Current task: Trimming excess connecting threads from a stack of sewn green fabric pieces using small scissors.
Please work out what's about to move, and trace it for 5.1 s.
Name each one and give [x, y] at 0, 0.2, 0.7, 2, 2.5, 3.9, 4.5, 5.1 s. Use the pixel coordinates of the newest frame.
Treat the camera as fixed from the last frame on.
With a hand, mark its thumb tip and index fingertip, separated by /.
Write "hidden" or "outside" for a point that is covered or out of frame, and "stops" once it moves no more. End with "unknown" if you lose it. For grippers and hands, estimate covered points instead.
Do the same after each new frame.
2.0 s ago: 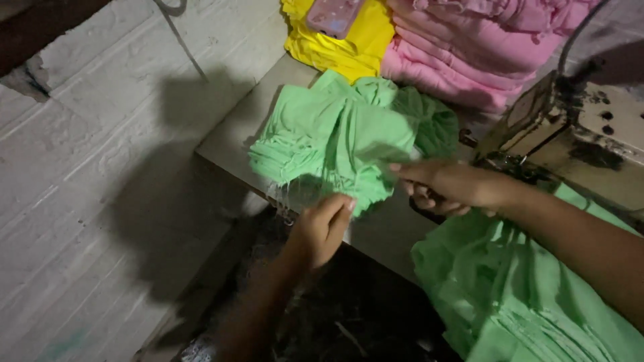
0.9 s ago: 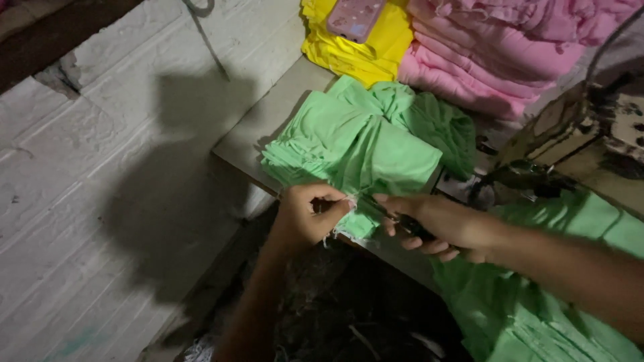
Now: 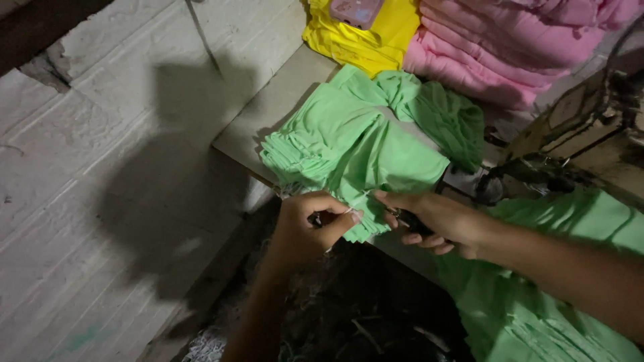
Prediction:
small black scissors: [401, 216] [401, 216] [404, 215] [395, 220] [391, 227] [405, 217] [404, 221] [390, 228]
left hand: [357, 217]/[351, 218] [358, 218]/[352, 219] [357, 239]/[351, 236] [352, 206]/[335, 193] [341, 225]/[339, 223] [265, 215]/[262, 244] [368, 221]/[337, 194] [328, 217]/[331, 234]
right hand: [375, 191]/[391, 226] [375, 190]/[391, 223] [376, 187]/[395, 222] [372, 199]/[394, 233] [368, 202]/[392, 238] [386, 187]/[399, 228] [382, 192]/[394, 231] [381, 201]/[390, 234]

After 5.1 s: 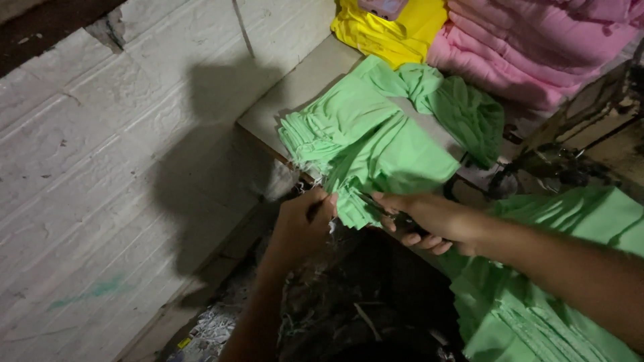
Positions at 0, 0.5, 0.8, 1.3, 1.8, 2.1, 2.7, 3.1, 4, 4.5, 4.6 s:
small black scissors: [392, 215] [386, 215] [384, 216] [382, 216] [387, 216] [385, 211] [383, 222] stops
left hand: [333, 197]/[334, 215] [335, 207]/[338, 223] [338, 206]/[335, 227] [336, 204]/[336, 227] [341, 212]/[339, 233] [346, 215]/[343, 237] [343, 207]/[335, 209] [347, 221]/[338, 218] [345, 220]/[334, 224] [333, 196]/[329, 202] [335, 196]/[334, 201]
right hand: [386, 188]/[393, 221] [366, 187]/[379, 226] [360, 191]/[380, 227] [362, 189]/[377, 226] [368, 189]/[380, 223] [369, 185]/[379, 218] [362, 197]/[378, 232] [358, 204]/[374, 233] [356, 202]/[374, 232] stops

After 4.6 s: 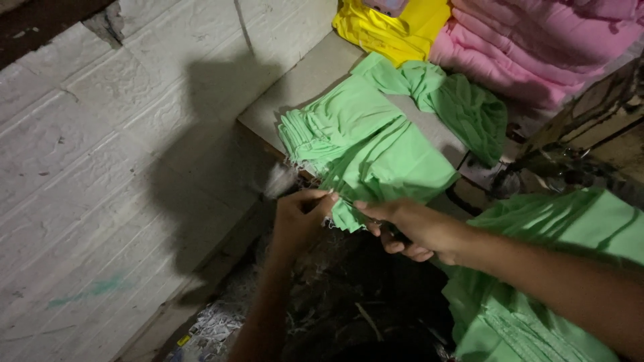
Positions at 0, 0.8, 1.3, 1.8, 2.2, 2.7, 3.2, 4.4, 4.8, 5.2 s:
small black scissors: [382, 224] [382, 224] [390, 213] [418, 180] [420, 186] [414, 205] [414, 218] [406, 224] [404, 219] [402, 225]
stack of sewn green fabric pieces: [364, 149] [364, 149] [364, 150] [384, 141] [379, 145] stops
left hand: [336, 195]/[334, 200] [339, 224]/[338, 226] [356, 205]/[350, 209] [408, 201]/[412, 219] [330, 236]/[330, 256] [332, 238]/[321, 231] [378, 218]/[365, 209] [361, 224]/[358, 228] [364, 208]/[359, 206] [358, 216]/[354, 219]
right hand: [356, 200]/[375, 232] [359, 199]/[376, 231] [387, 180]/[384, 215] [400, 144]/[411, 192] [405, 154]/[406, 196] [394, 179]/[400, 216] [392, 192]/[405, 228] [382, 201]/[400, 232] [383, 195]/[400, 234] [377, 205]/[395, 235]

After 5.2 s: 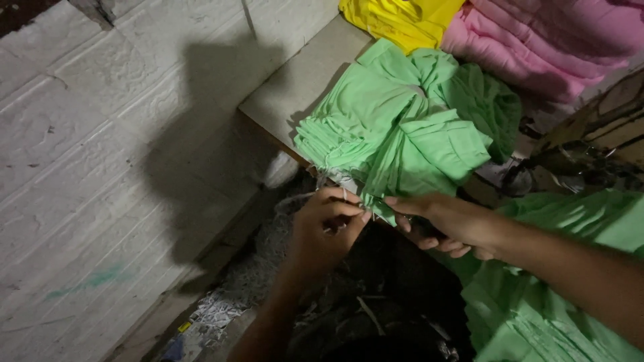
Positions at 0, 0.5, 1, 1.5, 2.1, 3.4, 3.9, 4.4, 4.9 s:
small black scissors: [413, 220] [414, 217] [415, 219] [400, 228] [403, 227] [404, 232] [406, 235] [414, 232] [402, 230]
left hand: [367, 210]/[362, 213] [374, 203]/[361, 186] [372, 210]/[354, 197] [362, 220]/[359, 222] [366, 224]/[358, 226] [367, 241]/[364, 248] [371, 244]/[366, 255] [342, 244]/[351, 259] [343, 253]/[335, 271]
right hand: [387, 199]/[405, 230] [400, 187]/[406, 221] [388, 193]/[407, 229] [382, 210]/[406, 240] [382, 208]/[401, 237] [381, 209]/[406, 241] [382, 214]/[405, 243] [387, 206]/[409, 241] [382, 229]/[383, 223]

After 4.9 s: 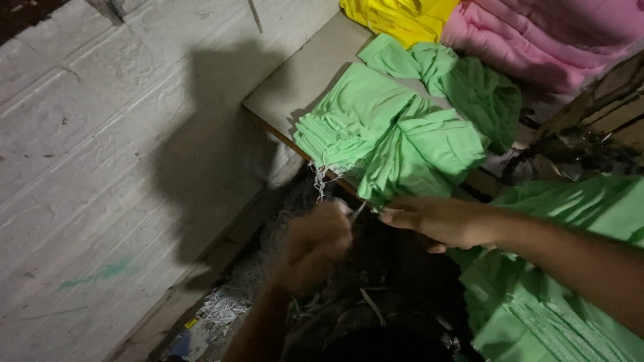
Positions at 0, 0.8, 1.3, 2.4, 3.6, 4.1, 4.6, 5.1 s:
small black scissors: [402, 218] [415, 182] [417, 215] [419, 205] [447, 157] [450, 165] [484, 117] [515, 82]
stack of sewn green fabric pieces: [388, 132] [385, 132] [386, 133] [388, 134] [391, 124] [394, 125] [386, 121] [409, 137]
left hand: [344, 239]/[336, 257] [382, 208]/[371, 194] [379, 216]/[374, 217] [379, 231]/[363, 185] [411, 180]/[399, 169] [347, 177]/[330, 159] [392, 197]/[426, 166] [432, 164]/[414, 156]
right hand: [382, 217]/[384, 213] [397, 178]/[409, 181] [400, 196]/[408, 222] [398, 184]/[408, 212] [441, 167]/[433, 152] [430, 176]/[428, 161] [453, 134]/[450, 149] [469, 94]/[485, 122]

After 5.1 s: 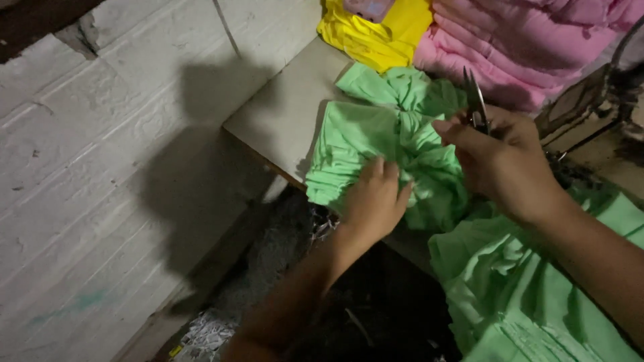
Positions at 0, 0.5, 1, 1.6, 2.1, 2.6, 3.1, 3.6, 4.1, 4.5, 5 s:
small black scissors: [477, 113] [472, 118] [454, 128] [439, 150] [414, 178] [398, 207] [400, 203] [387, 198] [385, 194] [389, 189] [409, 194]
stack of sewn green fabric pieces: [387, 159] [390, 165] [390, 165] [387, 164] [392, 155] [390, 152] [390, 152] [390, 151] [390, 148] stops
left hand: [411, 184]/[394, 177] [393, 162]/[388, 123] [307, 170]/[310, 179] [354, 176]/[342, 160] [358, 182]/[353, 179] [350, 197]/[344, 195] [348, 181]/[348, 174] [347, 193]/[342, 192] [344, 195]/[340, 194] [347, 195]/[339, 190] [358, 191]/[355, 193]
right hand: [437, 122]/[453, 149] [433, 126]/[456, 153] [421, 137]/[443, 160] [414, 156]/[418, 175] [389, 187]/[394, 198] [378, 190]/[383, 220] [382, 185]/[382, 219] [367, 177]/[376, 206] [369, 175]/[373, 205] [374, 170]/[378, 197] [387, 176]/[402, 208]

